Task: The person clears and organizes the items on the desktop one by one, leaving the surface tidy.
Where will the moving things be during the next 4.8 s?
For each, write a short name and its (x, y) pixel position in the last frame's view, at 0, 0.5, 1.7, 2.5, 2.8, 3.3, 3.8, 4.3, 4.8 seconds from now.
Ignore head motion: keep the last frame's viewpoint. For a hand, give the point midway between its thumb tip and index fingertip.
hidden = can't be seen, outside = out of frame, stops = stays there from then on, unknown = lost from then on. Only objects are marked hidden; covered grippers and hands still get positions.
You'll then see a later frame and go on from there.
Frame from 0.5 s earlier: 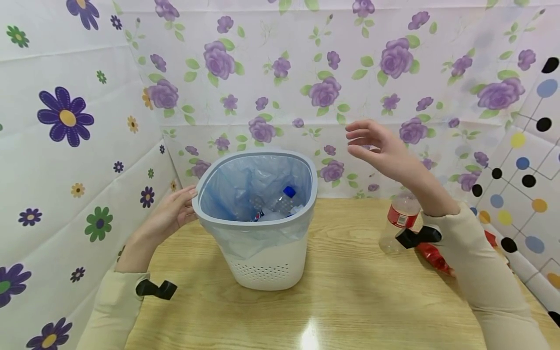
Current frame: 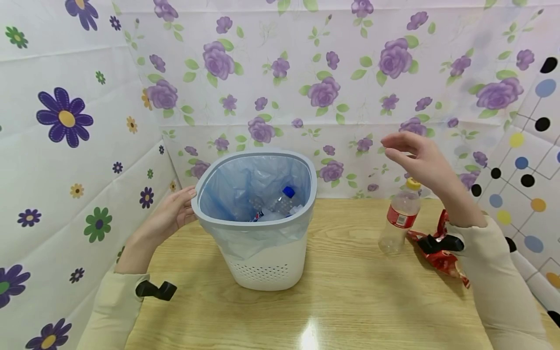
clear bottle with yellow cap and red label: (401, 217) (401, 217) (401, 217) (397, 214) (395, 211) (393, 203) (391, 198) (389, 188) (382, 181)
right hand: (376, 146) (397, 156) (401, 183) (392, 194) (392, 189) (391, 182) (391, 177) (391, 169) (384, 164)

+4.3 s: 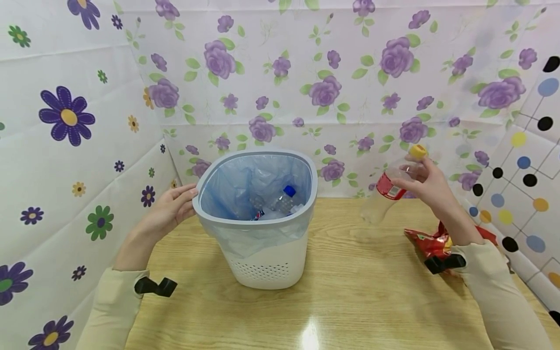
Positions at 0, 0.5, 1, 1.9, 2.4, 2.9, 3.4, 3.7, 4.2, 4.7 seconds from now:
clear bottle with yellow cap and red label: (389, 188) (384, 180) (383, 171) (382, 153) (389, 135) (383, 124) (357, 120) (325, 139) (298, 166) (286, 186)
right hand: (392, 168) (385, 163) (389, 155) (392, 138) (404, 122) (400, 110) (371, 105) (336, 121) (300, 147) (306, 165)

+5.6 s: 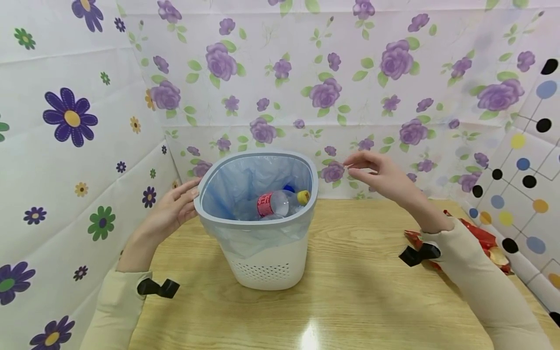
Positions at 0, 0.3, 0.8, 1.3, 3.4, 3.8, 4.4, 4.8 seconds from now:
red snack bag: (467, 244) (467, 244) (467, 244) (467, 244) hidden hidden (443, 223) (434, 211)
right hand: (341, 167) (359, 173) (374, 179) (375, 188) unknown

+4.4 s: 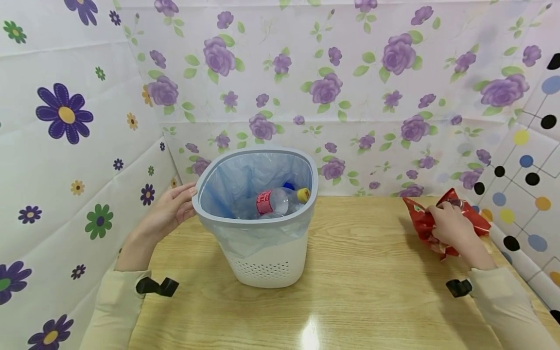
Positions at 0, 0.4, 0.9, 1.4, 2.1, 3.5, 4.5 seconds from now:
red snack bag: (445, 223) (437, 210) (427, 198) (421, 194) (411, 185) (386, 174) (359, 167)
right hand: (422, 220) (416, 211) (408, 201) (402, 199) (394, 191) (373, 184) (355, 179)

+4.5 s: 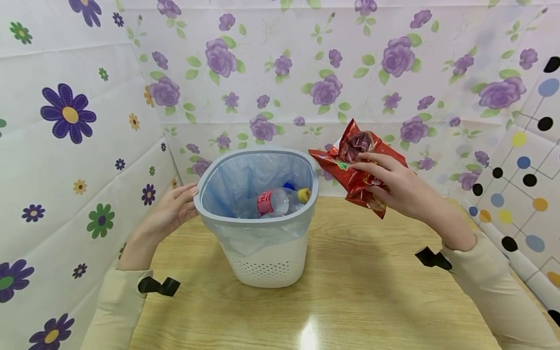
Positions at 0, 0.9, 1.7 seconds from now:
red snack bag: (360, 167) (318, 151) (270, 163)
right hand: (355, 179) (319, 167) (287, 165)

